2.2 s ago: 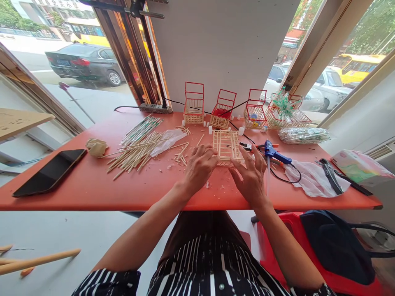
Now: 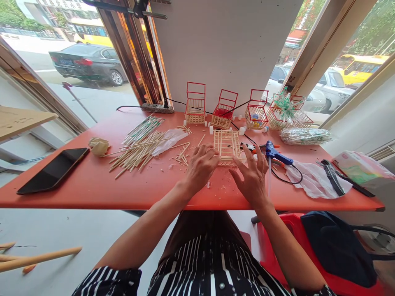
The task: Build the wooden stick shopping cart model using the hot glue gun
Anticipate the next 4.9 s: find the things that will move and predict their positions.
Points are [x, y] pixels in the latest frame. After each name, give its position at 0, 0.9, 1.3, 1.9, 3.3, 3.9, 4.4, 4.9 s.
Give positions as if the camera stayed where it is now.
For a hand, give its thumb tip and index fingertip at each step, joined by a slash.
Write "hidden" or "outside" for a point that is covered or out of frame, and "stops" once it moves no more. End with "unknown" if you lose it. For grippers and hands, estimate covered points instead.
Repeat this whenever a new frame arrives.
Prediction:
left hand: [218, 159]/[220, 161] [218, 159]/[219, 162] [218, 159]/[220, 162] [219, 159]/[220, 161] [218, 159]/[220, 161] [217, 158]/[221, 161] [205, 145]/[208, 143] [218, 146]/[213, 144]
right hand: [231, 168]/[232, 158] [224, 173]/[223, 159] [232, 167]/[234, 158] [235, 166]/[236, 157] [235, 166]/[234, 158] [236, 165]/[234, 159] [252, 159]/[252, 145] [246, 140]/[242, 143]

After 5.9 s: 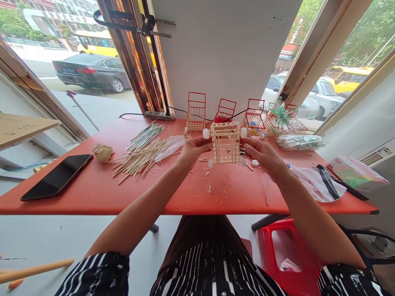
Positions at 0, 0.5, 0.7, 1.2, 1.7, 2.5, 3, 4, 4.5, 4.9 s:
unpainted wooden stick shopping cart with white wheels: [226, 143] [228, 142] [228, 141] [229, 154] [229, 163] [230, 161] [230, 161] [219, 159] stops
left hand: [215, 145]/[213, 138] [213, 149]/[212, 141] [214, 151]/[212, 146] [213, 156]/[212, 156] [211, 166]/[215, 166] [209, 172]/[211, 169] [216, 171]/[216, 163] [203, 146]/[204, 144] [217, 141]/[218, 141] [219, 142]/[220, 142]
right hand: [240, 145]/[232, 139] [257, 137]/[241, 144] [259, 137]/[241, 148] [255, 150]/[239, 159] [254, 158]/[238, 165] [258, 149]/[248, 150] [236, 140]/[231, 146] [250, 153]/[237, 158] [252, 175]/[235, 176] [246, 176]/[239, 172]

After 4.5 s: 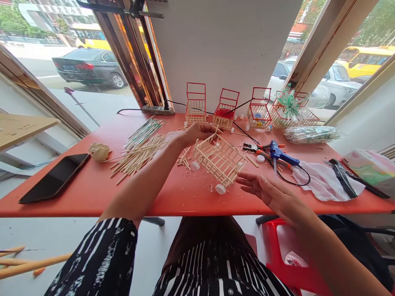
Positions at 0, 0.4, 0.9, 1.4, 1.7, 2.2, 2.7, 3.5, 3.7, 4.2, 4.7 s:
unpainted wooden stick shopping cart with white wheels: [220, 160] [223, 159] [221, 158] [233, 151] [235, 150] [237, 148] [243, 143] [231, 152] stops
left hand: [219, 136]/[220, 136] [221, 138]/[222, 137] [219, 137]/[219, 136] [205, 151]/[208, 152] [207, 160]/[206, 161] [211, 167]/[215, 169] [194, 174]/[196, 182] [187, 167]/[187, 171] [199, 162]/[200, 165] [200, 155]/[204, 152] [205, 156]/[207, 147]
right hand: [258, 175]/[239, 174] [251, 175]/[244, 170] [232, 150]/[239, 159] [246, 144]/[248, 152] [247, 146]/[248, 154] [245, 143]/[249, 153] [255, 140]/[256, 150] [243, 147]/[244, 156] [243, 148]/[243, 157] [242, 147]/[251, 159] [244, 151]/[244, 157]

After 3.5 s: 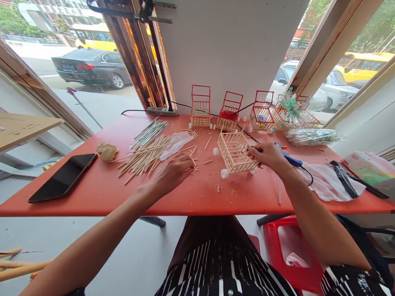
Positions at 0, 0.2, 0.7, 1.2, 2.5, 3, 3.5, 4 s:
unpainted wooden stick shopping cart with white wheels: [236, 153] [236, 154] [236, 155] [236, 154] [246, 141] [246, 137] [233, 139] [233, 140]
left hand: [194, 168]/[193, 172] [205, 163]/[205, 166] [205, 156]/[209, 153] [210, 157]/[212, 148] [220, 152]/[218, 152] stops
right hand: [248, 149]/[248, 157] [248, 150]/[248, 158] [247, 148]/[256, 160] [248, 152]/[248, 158] [250, 147]/[258, 150] [247, 145]/[258, 144] [237, 151]/[249, 148] [239, 147]/[248, 148]

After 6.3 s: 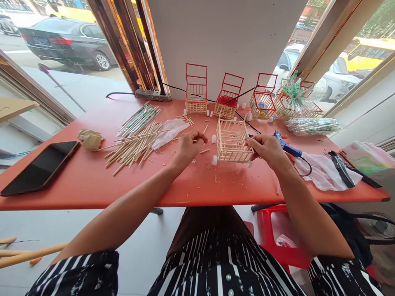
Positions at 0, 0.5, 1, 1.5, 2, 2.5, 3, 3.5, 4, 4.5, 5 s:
left hand: [200, 141]/[206, 142] [202, 138]/[206, 138] [201, 134]/[201, 138] [200, 131]/[196, 142] [192, 131]/[195, 131] [188, 135]/[182, 140] [184, 143]/[185, 145] [187, 144]/[188, 144] [187, 150]/[187, 151] [186, 149]/[186, 152] [191, 142]/[193, 145]
right hand: [242, 139]/[245, 146] [240, 140]/[246, 150] [267, 126]/[264, 137] [280, 124]/[268, 137] [275, 127]/[266, 138] [273, 128]/[265, 138] [270, 128]/[264, 140] stops

